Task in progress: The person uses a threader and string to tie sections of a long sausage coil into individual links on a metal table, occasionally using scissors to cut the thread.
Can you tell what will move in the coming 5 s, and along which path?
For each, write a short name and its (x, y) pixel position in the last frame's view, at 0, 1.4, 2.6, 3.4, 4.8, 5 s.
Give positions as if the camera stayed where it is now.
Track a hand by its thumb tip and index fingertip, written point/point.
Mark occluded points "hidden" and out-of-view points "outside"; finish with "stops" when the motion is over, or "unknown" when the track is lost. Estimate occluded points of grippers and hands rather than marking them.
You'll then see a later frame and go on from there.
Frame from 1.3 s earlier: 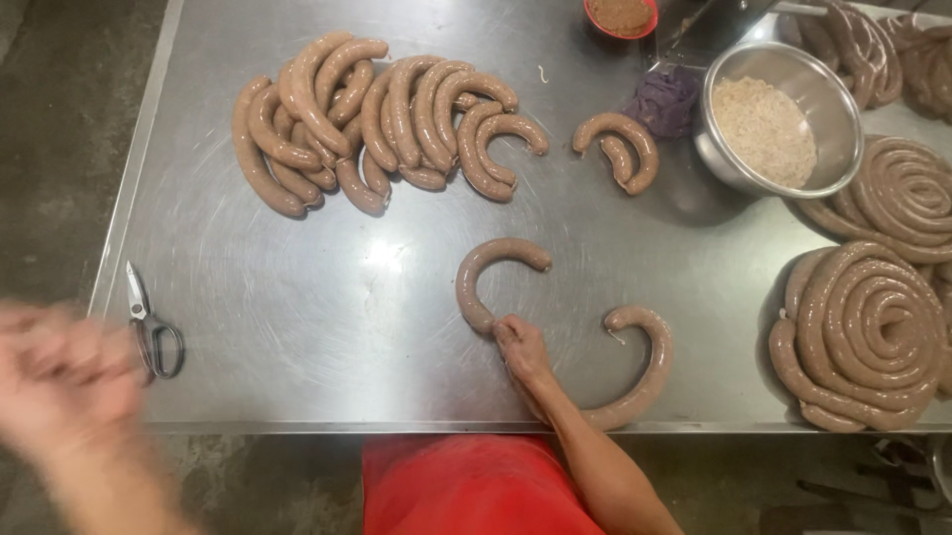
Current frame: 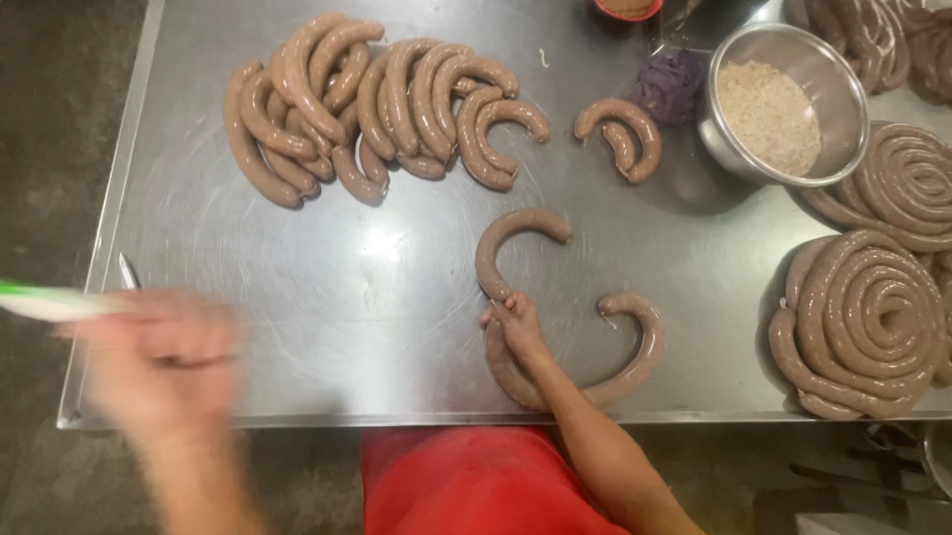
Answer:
green and white threader tool: (67, 305) (201, 264) (386, 296) (378, 363) (460, 377) (493, 327)
long sausage section: (586, 397) (580, 365) (550, 284) (545, 313) (536, 314) (534, 334)
curved sausage link: (503, 227) (546, 237) (629, 159) stops
left hand: (98, 306)/(173, 354) (153, 274)/(213, 298) (388, 298)/(410, 316) (373, 361)/(399, 371) (461, 381)/(458, 383) (493, 332)/(492, 321)
right hand: (487, 305)/(493, 307) (477, 312)/(482, 308) (437, 256)/(446, 218) (556, 340)/(564, 321) (541, 321)/(533, 324) (542, 340)/(540, 344)

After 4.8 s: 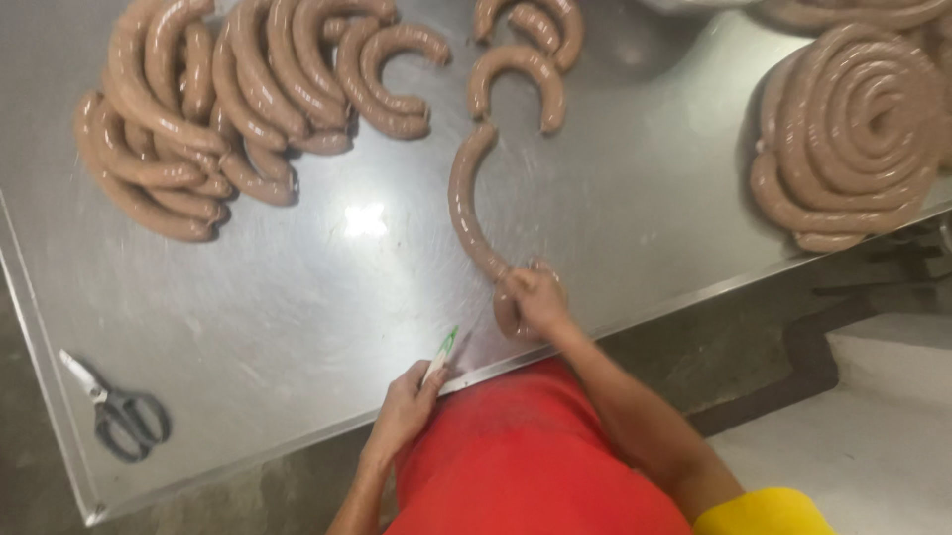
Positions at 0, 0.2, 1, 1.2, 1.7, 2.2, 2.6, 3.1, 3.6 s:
green and white threader tool: (439, 361) (453, 302) (263, 361) (428, 377) (447, 265) (443, 352) (444, 266) (440, 388) (447, 267)
long sausage section: (495, 270) (496, 298) (467, 291) (464, 285) (467, 297) (468, 285) (466, 299) (465, 288) (470, 297)
left hand: (440, 366)/(441, 365) (453, 310)/(451, 295) (277, 372)/(307, 362) (429, 383)/(439, 383) (442, 271)/(449, 250) (445, 361)/(444, 344) (442, 261)/(440, 247) (445, 398)/(446, 386) (446, 280)/(447, 269)
right hand: (504, 274)/(499, 279) (508, 298)/(509, 300) (468, 290)/(476, 306) (475, 291)/(471, 297) (464, 305)/(461, 310) (484, 285)/(482, 285) (461, 297)/(457, 304) (474, 289)/(468, 300) (462, 298)/(452, 290)

